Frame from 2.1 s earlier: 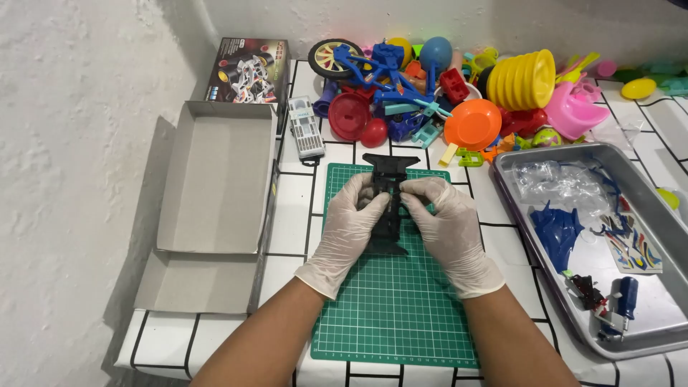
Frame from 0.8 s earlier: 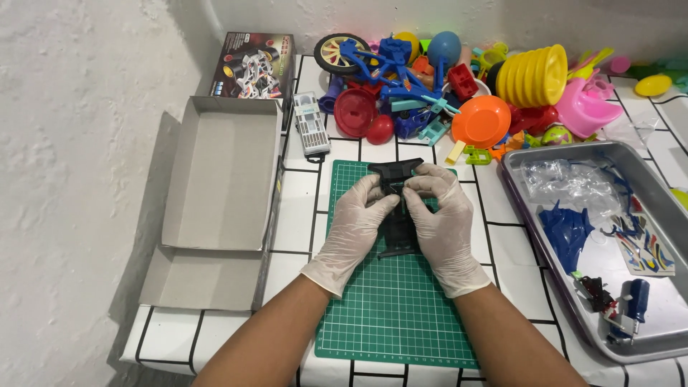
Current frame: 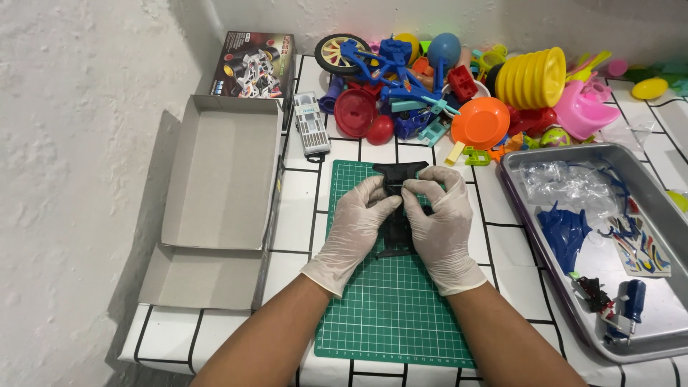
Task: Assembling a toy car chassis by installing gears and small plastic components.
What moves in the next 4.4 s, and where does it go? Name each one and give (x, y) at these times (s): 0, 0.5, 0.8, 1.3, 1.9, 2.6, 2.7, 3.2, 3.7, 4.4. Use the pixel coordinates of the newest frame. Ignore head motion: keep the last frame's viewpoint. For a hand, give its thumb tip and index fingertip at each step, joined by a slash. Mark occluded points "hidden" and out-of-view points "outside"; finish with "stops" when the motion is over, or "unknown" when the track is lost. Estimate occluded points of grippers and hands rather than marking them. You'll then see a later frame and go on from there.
black toy car chassis: (398, 211) (394, 214) (392, 212) (392, 216) (393, 218) (387, 219) (386, 218) (381, 217) (383, 218) (387, 218)
left hand: (409, 196)/(403, 177) (391, 189)/(394, 183) (388, 187)/(393, 181) (389, 191)/(393, 187) (389, 192)/(387, 185) (384, 192)/(382, 182) (383, 193)/(381, 183) (377, 193)/(375, 183) (383, 190)/(382, 186) (382, 191)/(383, 185)
right hand: (404, 189)/(406, 184) (403, 194)/(403, 188) (418, 189)/(417, 177) (395, 198)/(402, 187) (394, 197)/(407, 187) (677, 284)/(640, 274) (659, 315)/(627, 315) (636, 336)/(617, 335) (611, 341)/(617, 337) (615, 313)/(615, 316)

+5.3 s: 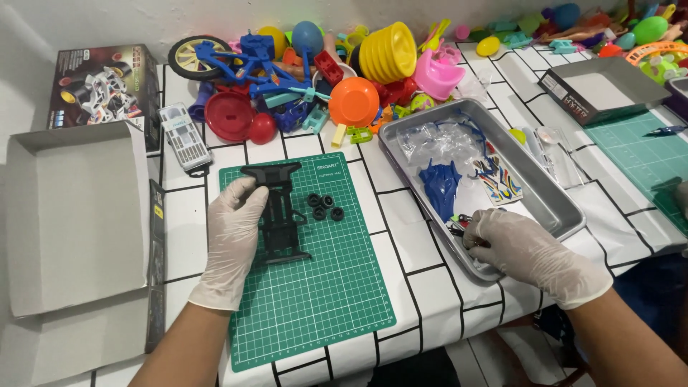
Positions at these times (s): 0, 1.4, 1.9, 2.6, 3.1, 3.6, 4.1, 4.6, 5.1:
left hand: (266, 189)/(268, 181) (274, 192)/(273, 191) (272, 193)/(271, 189) (274, 193)/(271, 187) (277, 194)/(273, 186) (278, 194)/(274, 188) (273, 190)/(272, 186) (274, 192)/(270, 186) (279, 196)/(273, 190)
right hand: (475, 250)/(472, 249) (293, 182)/(292, 172) (289, 189)/(291, 183) (285, 188)/(285, 186) (284, 188)/(282, 189) (283, 190)/(280, 192) (308, 182)/(305, 170) (294, 194)/(302, 165) (288, 196)/(293, 165)

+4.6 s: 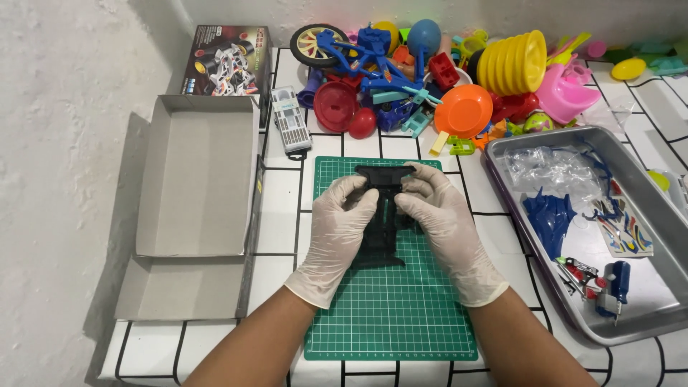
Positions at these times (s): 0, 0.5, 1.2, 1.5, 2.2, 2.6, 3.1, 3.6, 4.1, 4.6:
left hand: (377, 191)/(373, 184) (383, 197)/(378, 189) (383, 198)/(381, 192) (380, 194)/(378, 189) (384, 199)/(380, 194) (385, 200)/(381, 194) (381, 195)/(381, 191) (384, 194)/(387, 193) (383, 192)/(387, 191) (378, 194)/(379, 190)
right hand: (397, 197)/(409, 169) (392, 199)/(401, 167) (386, 200)/(393, 170) (398, 192)/(396, 178) (381, 199)/(381, 177) (381, 201)/(382, 179) (399, 191)/(395, 176) (383, 204)/(385, 183) (384, 201)/(387, 183) (382, 207)/(386, 178)

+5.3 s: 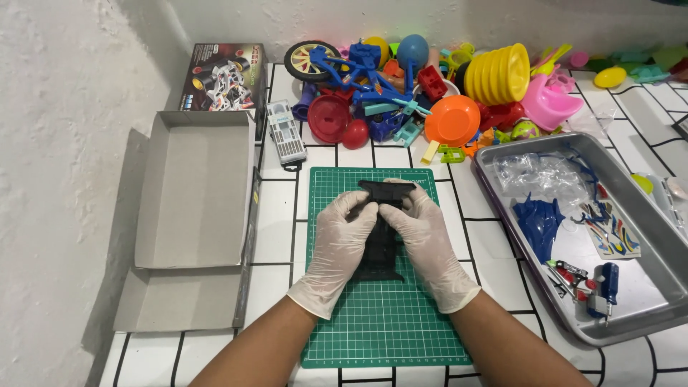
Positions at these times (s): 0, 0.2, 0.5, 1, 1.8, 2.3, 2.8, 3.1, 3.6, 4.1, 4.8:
black toy car chassis: (382, 231) (376, 230) (371, 228) (375, 233) (373, 236) (368, 252) (358, 304) (358, 306) (358, 308) (369, 311) (376, 319)
small black plastic cover piece: (574, 270) (574, 270) (574, 270) hidden hidden (504, 300) (416, 288) stops
left hand: (377, 205)/(375, 197) (373, 202)/(374, 198) (365, 200)/(366, 196) (367, 202)/(368, 196) (368, 204)/(368, 195) (363, 219)/(358, 207) (346, 269)/(340, 256) (346, 271)/(340, 258) (346, 273)/(342, 260) (351, 278)/(346, 263) (359, 286)/(366, 281)
right hand: (375, 207)/(384, 180) (395, 190)/(396, 174) (439, 178)/(426, 178) (518, 256)/(511, 274) (565, 288)/(563, 284) (517, 311)/(507, 302) (426, 293)/(415, 284) (424, 300)/(417, 281) (410, 305)/(406, 292) (435, 285)/(424, 280) (421, 299)/(414, 274)

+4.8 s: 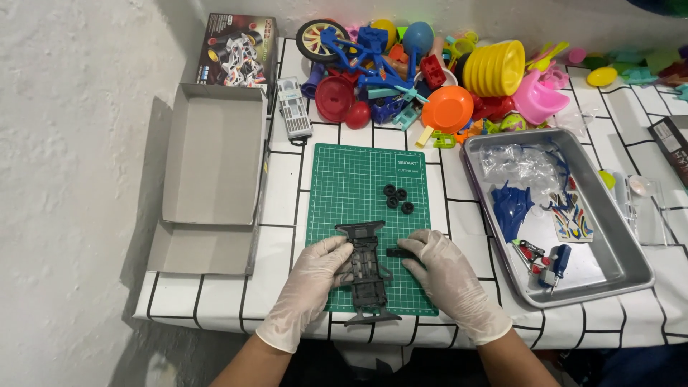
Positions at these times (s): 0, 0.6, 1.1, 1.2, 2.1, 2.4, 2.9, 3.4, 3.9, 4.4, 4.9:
black toy car chassis: (365, 273) (374, 282) (386, 292) stops
small black plastic cover piece: (400, 253) (414, 248) (384, 259) (384, 260) (380, 261) (376, 263) (376, 261) stops
left hand: (353, 246)/(360, 243) (365, 263)/(378, 252) (375, 273)/(382, 253) (375, 274)/(380, 254) (377, 275)/(382, 254) (375, 276)/(383, 254) (375, 275)/(385, 250) stops
right hand: (404, 261)/(400, 241) (416, 258)/(410, 237) (400, 264)/(394, 248) (399, 263)/(392, 247) (393, 268)/(385, 249) (390, 268)/(382, 250) (390, 265)/(382, 246) (396, 264)/(387, 244) (395, 262)/(383, 244) (395, 262)/(383, 243) (394, 262)/(381, 238)

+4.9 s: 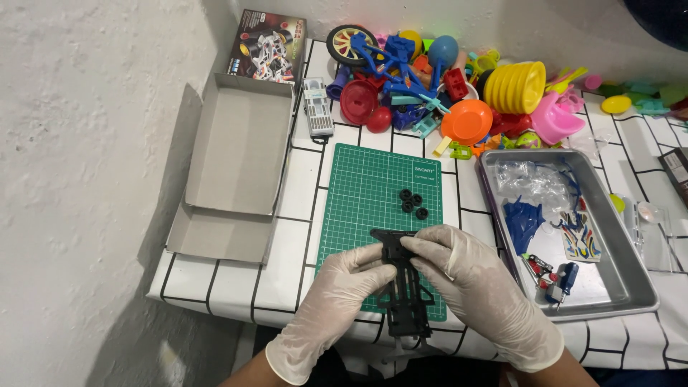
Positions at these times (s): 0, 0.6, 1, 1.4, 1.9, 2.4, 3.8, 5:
left hand: (395, 270)/(406, 245) (396, 263)/(410, 246) (393, 264)/(406, 255) (392, 265)/(406, 245) (393, 267)/(407, 250) (398, 277)/(413, 257) (400, 280)/(416, 266) (398, 269)/(413, 259)

